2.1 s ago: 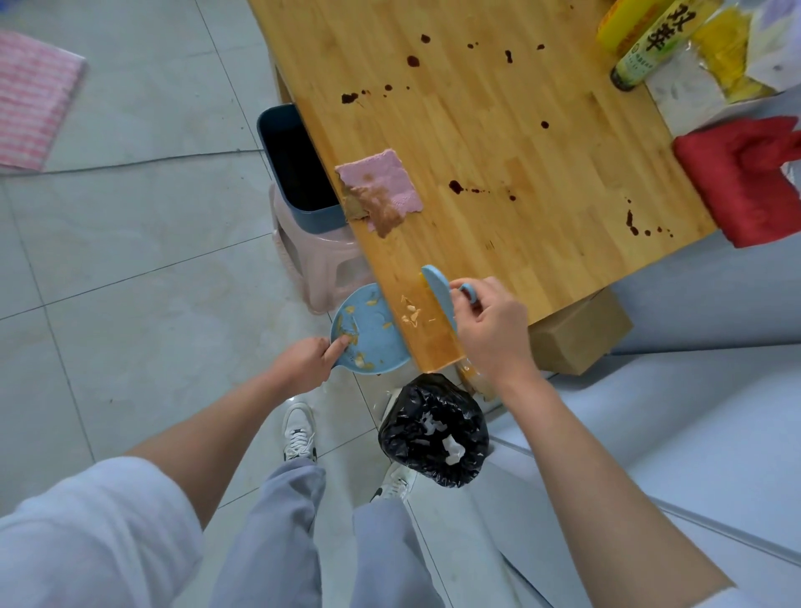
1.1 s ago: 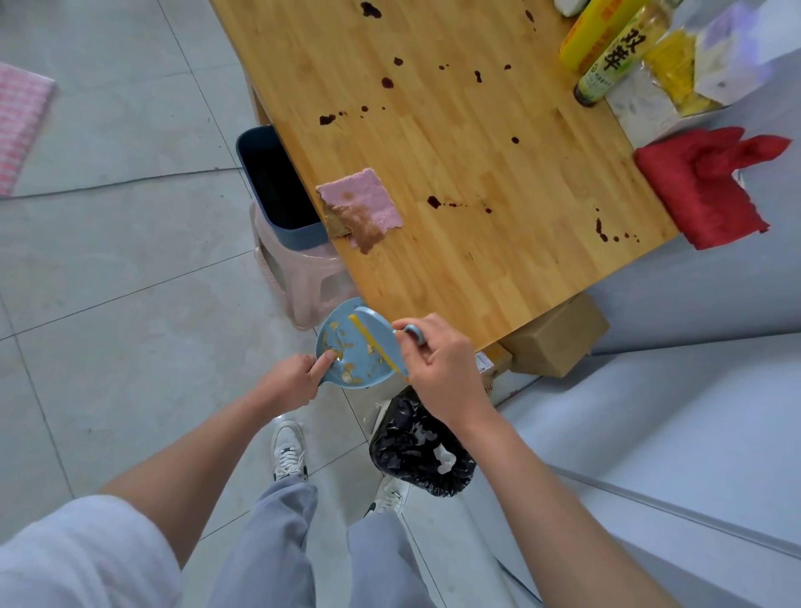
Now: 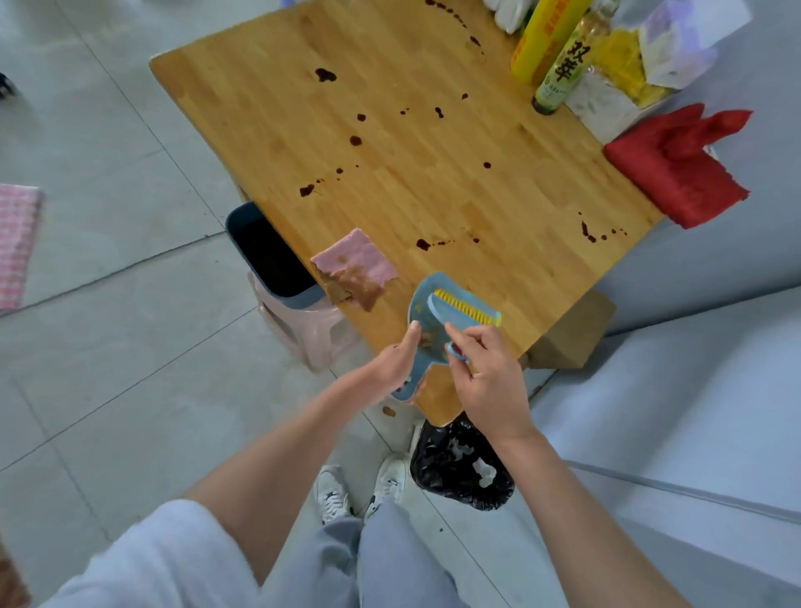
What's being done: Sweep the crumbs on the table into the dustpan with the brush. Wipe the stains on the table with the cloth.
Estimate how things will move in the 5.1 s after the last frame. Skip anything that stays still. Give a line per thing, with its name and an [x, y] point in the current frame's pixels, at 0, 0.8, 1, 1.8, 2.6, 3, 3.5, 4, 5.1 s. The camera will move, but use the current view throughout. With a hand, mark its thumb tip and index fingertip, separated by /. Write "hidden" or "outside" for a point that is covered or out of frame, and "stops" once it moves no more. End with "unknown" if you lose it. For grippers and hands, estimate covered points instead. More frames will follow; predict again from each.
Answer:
small blue dustpan: [438, 320] [487, 329] [483, 330] [483, 330] [483, 330] [483, 330] hidden hidden hidden
blue hand brush with yellow bristles: [459, 316] [484, 331] [481, 330] [485, 329] [485, 329] [485, 329] hidden hidden hidden
stained pink cloth: [354, 268] [354, 268] [354, 268] [361, 199] outside outside [415, 23] [444, 46] outside
left hand: [418, 321]/[426, 366] [444, 355]/[436, 357] [420, 325]/[420, 334] [344, 184]/[334, 202] outside outside outside outside outside
right hand: [455, 353]/[451, 325] [459, 376]/[458, 381] [457, 369]/[461, 375] [360, 175]/[363, 179] outside outside [410, 7]/outside [441, 27]/[447, 29] outside

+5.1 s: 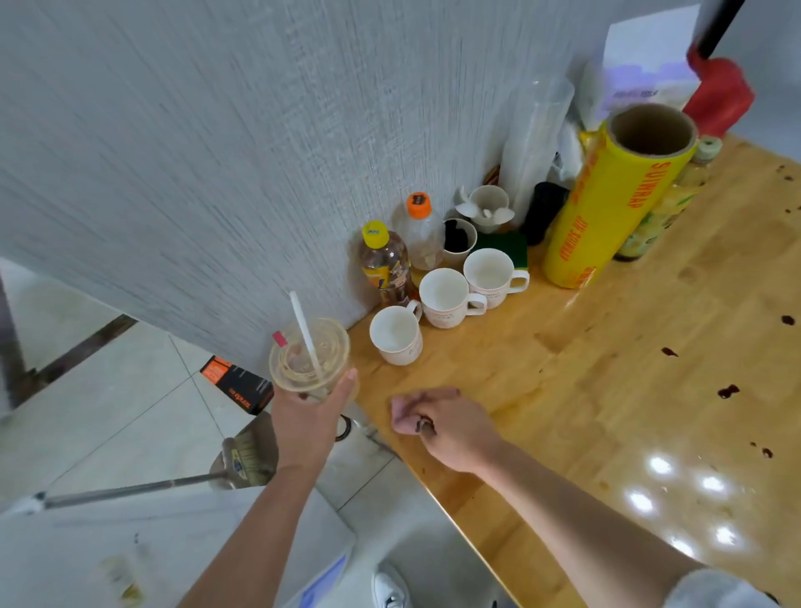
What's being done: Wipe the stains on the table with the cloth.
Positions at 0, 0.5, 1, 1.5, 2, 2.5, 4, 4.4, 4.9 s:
stained pink cloth: [416, 410] [472, 396] [481, 398] [460, 404] [421, 459] [461, 490] [691, 302] [698, 350] [774, 422]
clear plastic cup with lid and straw: [312, 361] [333, 368] [340, 347] stops
left hand: [355, 372]/[303, 348] [374, 384]/[340, 362] [379, 366]/[342, 351] [380, 359]/[350, 344] [373, 419]/[396, 405] [413, 400]/[434, 386] [493, 423]/[494, 363] [494, 426]/[495, 365] [500, 438]/[502, 400]
right hand: [413, 416]/[401, 421] [484, 409]/[470, 405] [480, 405]/[464, 404] [464, 413]/[448, 412] [432, 472]/[416, 473] [477, 498]/[456, 500] [690, 321]/[669, 315] [707, 369]/[681, 360] [781, 445]/[749, 431]

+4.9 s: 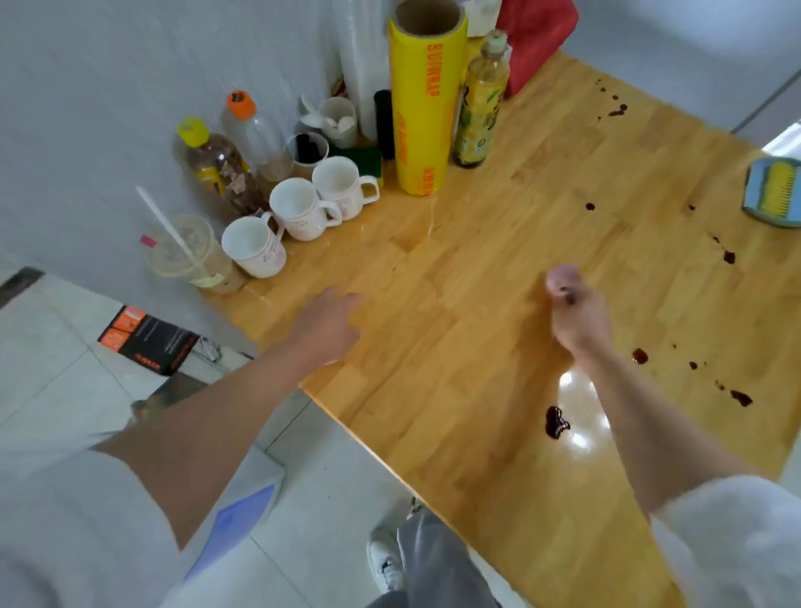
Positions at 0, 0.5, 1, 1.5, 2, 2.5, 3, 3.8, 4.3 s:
stained pink cloth: [563, 282] [539, 349] [495, 374] [544, 378] [567, 400] [549, 397] [481, 394] [715, 331] [709, 363]
left hand: [357, 329]/[361, 299] [328, 380]/[368, 348] [336, 381]/[366, 345] [350, 380]/[367, 348] [438, 387]/[431, 337] [437, 362]/[434, 322] [437, 352]/[428, 307] [438, 353]/[430, 309] [478, 383]/[470, 346]
right hand: [567, 299]/[549, 294] [541, 371]/[523, 353] [510, 403]/[483, 390] [554, 401]/[530, 395] [578, 430]/[552, 413] [565, 430]/[537, 422] [498, 416]/[475, 413] [712, 364]/[695, 336] [711, 389]/[685, 368]

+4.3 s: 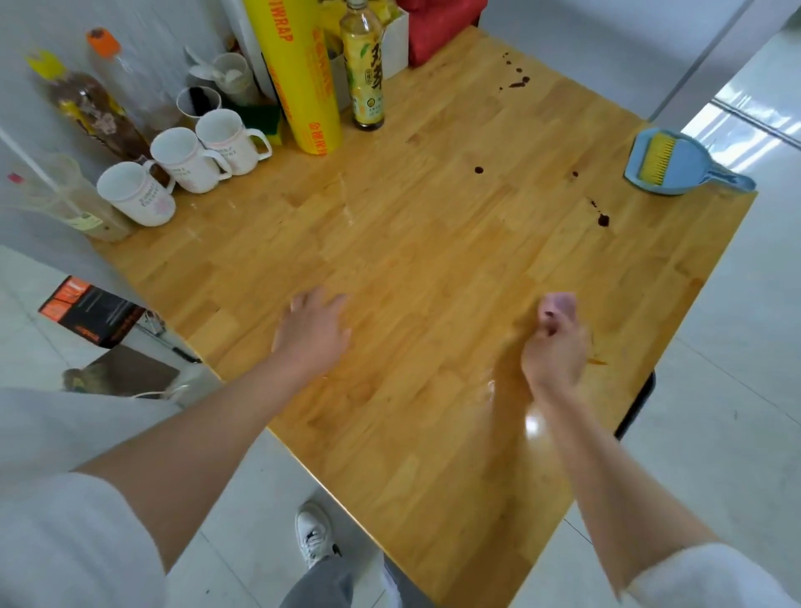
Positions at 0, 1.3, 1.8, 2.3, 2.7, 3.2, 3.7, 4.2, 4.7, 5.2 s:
stained pink cloth: [557, 310] [447, 411] [429, 474] [410, 470] [360, 516] [412, 535] [456, 561] [424, 590] [464, 547] [499, 479]
left hand: [347, 328]/[345, 294] [347, 411]/[354, 364] [340, 426]/[355, 365] [343, 426]/[354, 364] [340, 429]/[352, 365] [337, 427]/[350, 365] [447, 442]/[432, 377] stops
right hand: [557, 334]/[538, 315] [463, 426]/[437, 413] [438, 481]/[413, 464] [426, 480]/[405, 479] [381, 542]/[355, 530] [433, 551]/[414, 557] [478, 588]/[447, 565] outside [487, 564]/[461, 557] [520, 492]/[496, 492]

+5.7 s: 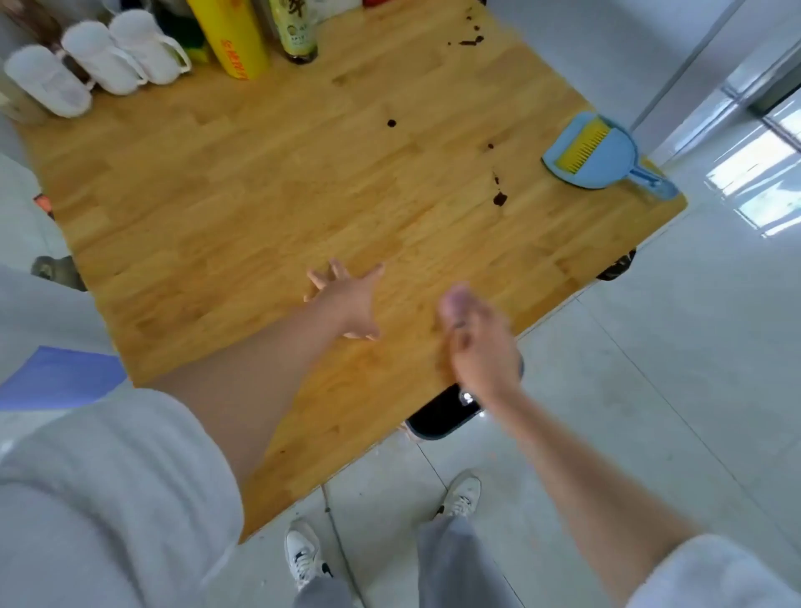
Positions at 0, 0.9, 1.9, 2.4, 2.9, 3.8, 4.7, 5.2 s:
small blue dustpan: [593, 153] [593, 153] [593, 153] [593, 153] [593, 153] [542, 142] [318, 282] [313, 303]
blue hand brush with yellow bristles: [593, 153] [593, 153] [593, 153] [593, 153] [593, 153] [548, 136] [325, 278] [327, 289]
stained pink cloth: [457, 308] [523, 223] [457, 210] [467, 237] [541, 252] [642, 203] [525, 246] [715, 131]
left hand: [386, 336]/[384, 263] [382, 333]/[382, 261] [398, 258]/[397, 201] [400, 258]/[396, 200] [462, 212]/[470, 177] [606, 162]/[626, 155] [372, 320]/[395, 317] [472, 261]/[446, 202]
right hand: [464, 325]/[456, 304] [521, 242]/[517, 216] [466, 223]/[449, 205] [477, 247]/[457, 245] [556, 265]/[527, 252] [657, 204]/[644, 215] [541, 249]/[530, 255] [724, 139]/[714, 141]

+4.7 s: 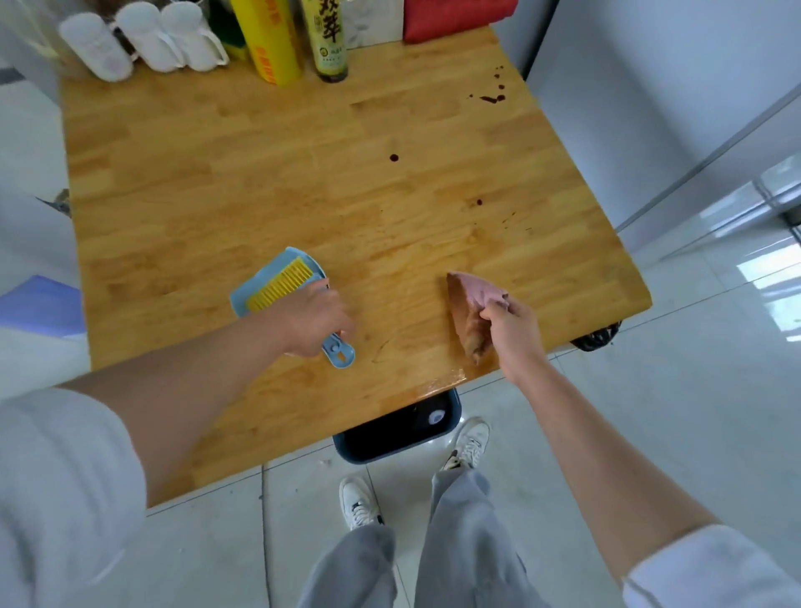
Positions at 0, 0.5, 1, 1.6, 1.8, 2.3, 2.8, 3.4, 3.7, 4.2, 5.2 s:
stained pink cloth: [473, 308] [681, 247] [517, 291] [610, 265] [485, 280] [491, 238] [461, 218] [415, 245] [479, 164] [415, 154] [350, 161]
left hand: [317, 338]/[341, 340] [427, 307]/[420, 245] [432, 305]/[418, 242] [427, 307]/[417, 246] [429, 309]/[417, 245] [431, 306]/[418, 246] [388, 244]/[345, 191] [388, 245]/[345, 190] [385, 247]/[345, 192] [382, 248]/[346, 196] [300, 212]/[303, 181]
right hand: [488, 314]/[475, 318] [689, 257]/[677, 257] [528, 308]/[514, 294] [611, 282]/[601, 256] [491, 301]/[476, 280] [486, 257]/[478, 241] [469, 235]/[448, 232] [427, 259]/[406, 255] [487, 182]/[472, 175] [427, 172]/[406, 160] [364, 176]/[340, 177]

